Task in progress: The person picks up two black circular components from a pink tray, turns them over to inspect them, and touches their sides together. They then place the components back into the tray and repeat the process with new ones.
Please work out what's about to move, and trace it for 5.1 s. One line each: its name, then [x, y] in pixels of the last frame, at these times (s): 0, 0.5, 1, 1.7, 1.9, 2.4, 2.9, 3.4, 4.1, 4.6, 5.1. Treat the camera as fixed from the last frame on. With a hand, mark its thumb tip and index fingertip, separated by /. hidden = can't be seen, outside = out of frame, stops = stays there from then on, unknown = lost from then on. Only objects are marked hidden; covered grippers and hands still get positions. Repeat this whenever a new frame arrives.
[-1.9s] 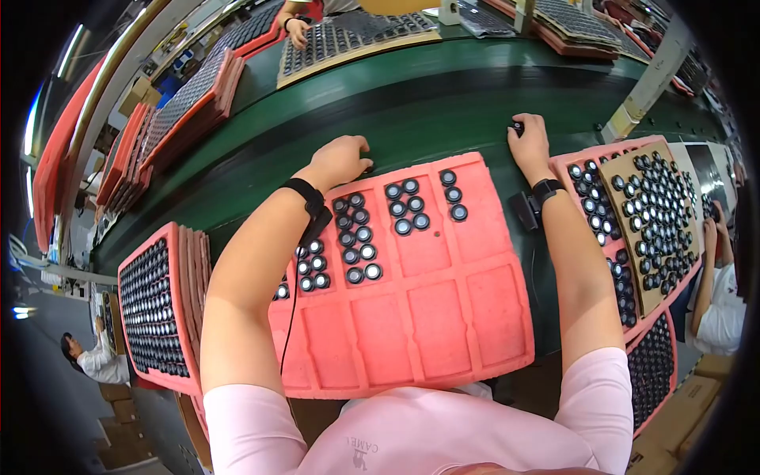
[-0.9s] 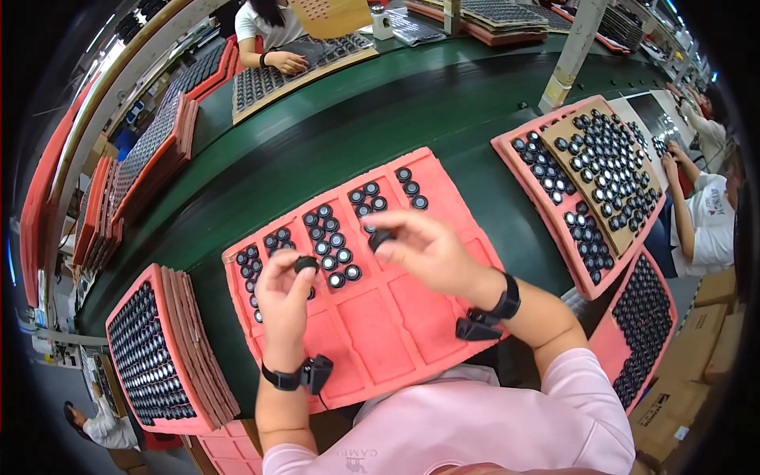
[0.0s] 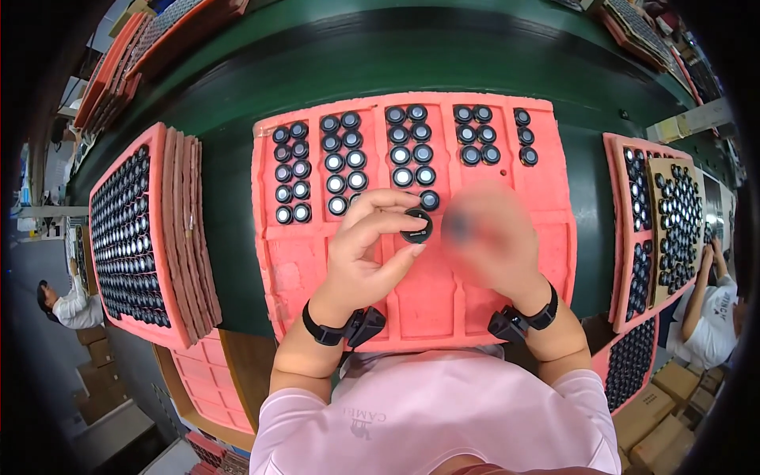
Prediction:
black circular component: [417, 226] [423, 233] [425, 233] [424, 238] [425, 239] [429, 241] [429, 239] [424, 234] [423, 236] [422, 237] [419, 220]
black circular component: [457, 226] [457, 229] [457, 232] [457, 235] [457, 235] [461, 238] [463, 234] [465, 229] [456, 237] [454, 237] [473, 182]
left hand: [416, 244]/[417, 218] [418, 254]/[415, 217] [424, 255]/[423, 228] [417, 247]/[426, 224] [418, 248]/[426, 225] [424, 251]/[430, 229] [422, 249]/[432, 223] [419, 244]/[425, 219] [422, 244]/[422, 220] [424, 244]/[428, 224] [420, 231]/[421, 203]

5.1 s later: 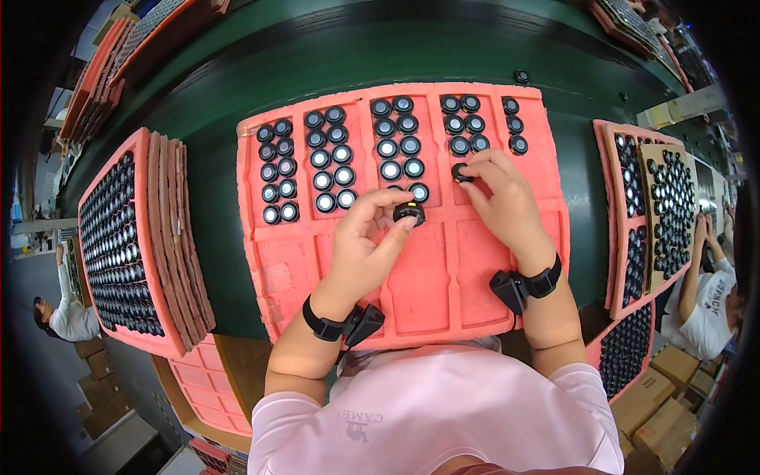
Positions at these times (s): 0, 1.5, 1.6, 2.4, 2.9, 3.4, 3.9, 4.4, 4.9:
black circular component: [408, 214] [463, 193] stops
black circular component: [521, 77] [521, 77] [521, 77] [444, 57] [439, 222] [438, 236] stops
left hand: [410, 224]/[410, 196] [411, 218]/[417, 203] [411, 218]/[416, 203] [407, 210]/[412, 199] [402, 214]/[405, 202] [431, 248]/[429, 212] [427, 247]/[431, 211] [425, 249]/[434, 210] [421, 241]/[425, 219]
right hand: [471, 184]/[468, 172] [476, 196]/[477, 187] [476, 193]/[477, 184] [442, 69]/[449, 57] [435, 233]/[437, 206] [438, 241]/[437, 228] [451, 233]/[446, 205] [448, 227]/[446, 205] [441, 243]/[440, 221]

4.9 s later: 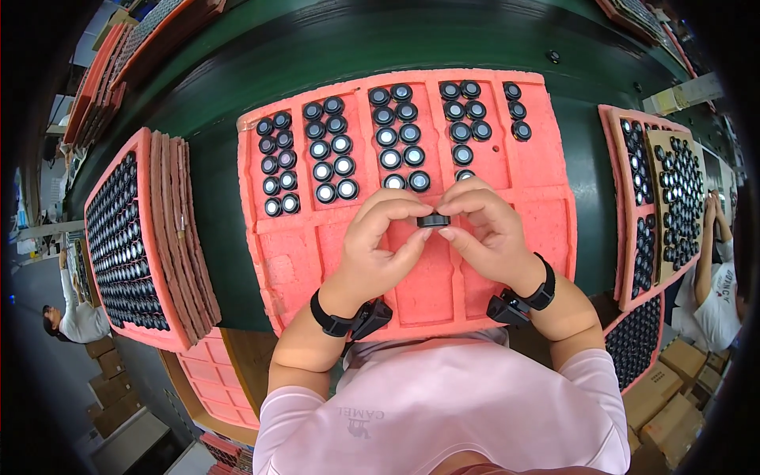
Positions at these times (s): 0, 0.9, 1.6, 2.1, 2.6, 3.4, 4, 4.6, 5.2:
black circular component: [433, 221] [435, 217] [435, 208] [434, 208] [432, 209] [430, 215] [490, 164] [485, 154] [485, 154]
black circular component: [553, 56] [553, 56] [553, 56] [553, 56] [553, 56] [553, 56] [553, 56] [553, 56] [401, 42]
left hand: [422, 230]/[424, 206] [426, 226]/[426, 207] [414, 212]/[421, 189] [412, 207]/[419, 191] [420, 221]/[421, 194] [418, 211]/[423, 189] [408, 197]/[424, 191] [409, 196]/[426, 195] [398, 188]/[415, 192]
right hand: [442, 231]/[440, 208] [441, 230]/[441, 211] [453, 203]/[441, 190] [452, 202]/[439, 191] [440, 222]/[437, 197] [436, 225]/[433, 206] [508, 172]/[504, 160] [491, 132]/[489, 119] [412, 49]/[402, 37]

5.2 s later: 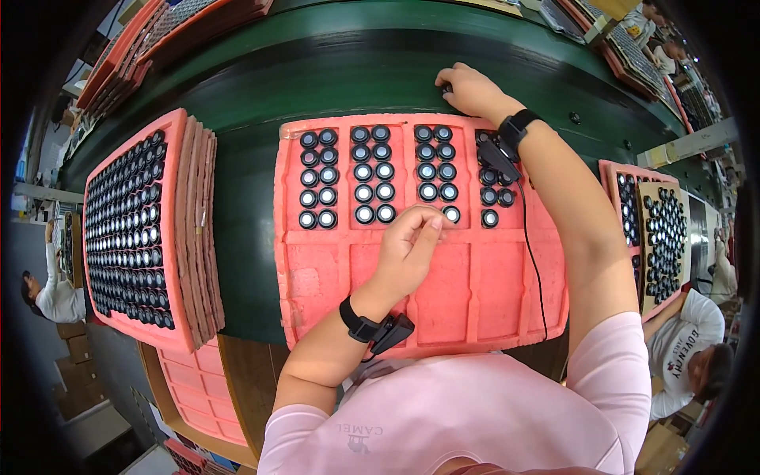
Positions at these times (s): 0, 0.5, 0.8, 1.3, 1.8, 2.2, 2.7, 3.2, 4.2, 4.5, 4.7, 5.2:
black circular component: [446, 88] [481, 245] [491, 257] [500, 247] [495, 248] [486, 251] [477, 253] [478, 247] [505, 218] stops
black circular component: [574, 116] [574, 116] [574, 116] [574, 116] [574, 116] [574, 116] [574, 116] [574, 116] [574, 116] [490, 95] [479, 93] [483, 223]
left hand: [433, 218]/[446, 223] [455, 244]/[447, 219] [460, 261]/[463, 246] [453, 263]/[464, 241] [456, 266]/[460, 244] [456, 265]/[460, 247] [459, 263]/[457, 253] [457, 256]/[457, 247] [464, 272]/[467, 260] [463, 271]/[466, 261] [464, 267]/[468, 258] [443, 224]/[451, 220]
right hand: [446, 93]/[437, 80] [478, 233]/[458, 226] [478, 247]/[461, 239] [469, 278]/[470, 235] [469, 273]/[473, 238] [469, 266]/[472, 245] [467, 264]/[474, 248] [474, 256]/[479, 239] [507, 207]/[506, 200] [479, 109]/[485, 97] [472, 99]/[483, 90] [456, 228]/[450, 208]

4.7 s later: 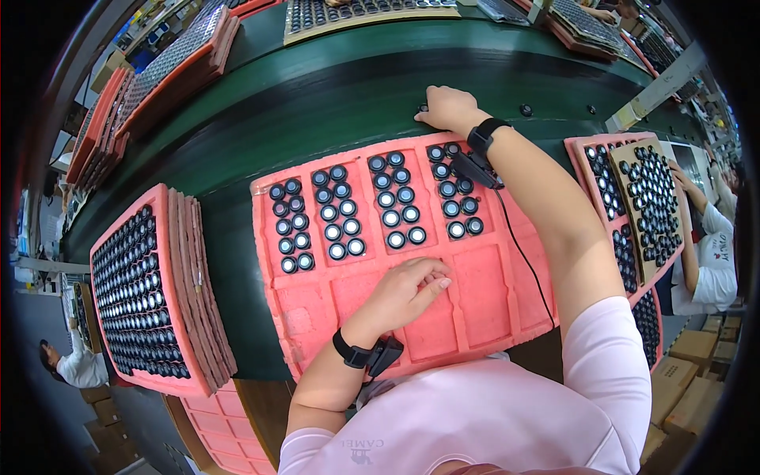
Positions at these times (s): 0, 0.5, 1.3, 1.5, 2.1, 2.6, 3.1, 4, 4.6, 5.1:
black circular component: [424, 109] [416, 247] [423, 257] [411, 259] [410, 263] [419, 251] [421, 248] [424, 257] [418, 252] [417, 251]
black circular component: [526, 110] [526, 110] [487, 103] [457, 179] [441, 259] [444, 253] [445, 254] [449, 253] [442, 255] [443, 255]
left hand: [442, 280]/[445, 271] [411, 245]/[419, 239] [422, 259]/[424, 246] [417, 260]/[413, 242] [417, 274]/[417, 253] [419, 279]/[414, 246] [416, 279]/[413, 250] [422, 274]/[422, 255] [421, 276]/[416, 252] [421, 277]/[420, 258]
right hand: [425, 115]/[434, 103] [423, 246]/[413, 230] [485, 110]/[485, 96] [462, 192]/[456, 160] [444, 273]/[438, 255] [450, 270]/[448, 246] [449, 272]/[448, 250] [446, 266]/[449, 247] [447, 270]/[440, 253] [445, 274]/[439, 254]

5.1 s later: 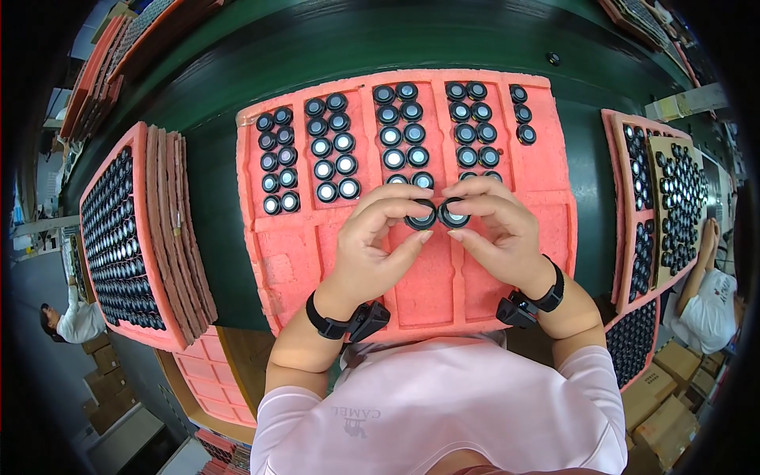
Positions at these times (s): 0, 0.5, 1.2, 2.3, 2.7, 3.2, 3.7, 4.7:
black circular component: [420, 214] [420, 214] [415, 222] [422, 215] [434, 220] [504, 185] [534, 178] [537, 180]
black circular component: [454, 213] [453, 213] [454, 217] [532, 158] stops
left hand: [424, 234]/[425, 211] [424, 233]/[426, 212] [421, 226]/[423, 207] [423, 223]/[416, 186] [432, 233]/[419, 193] [438, 237]/[433, 209] [443, 243]/[447, 227] [398, 78]/[397, 81]
right hand: [453, 234]/[449, 210] [458, 229]/[451, 209] [451, 228]/[462, 210] [538, 163]/[542, 150] [505, 187]/[508, 167] [509, 192]/[506, 177] [537, 181]/[543, 174] [594, 69]/[595, 62]

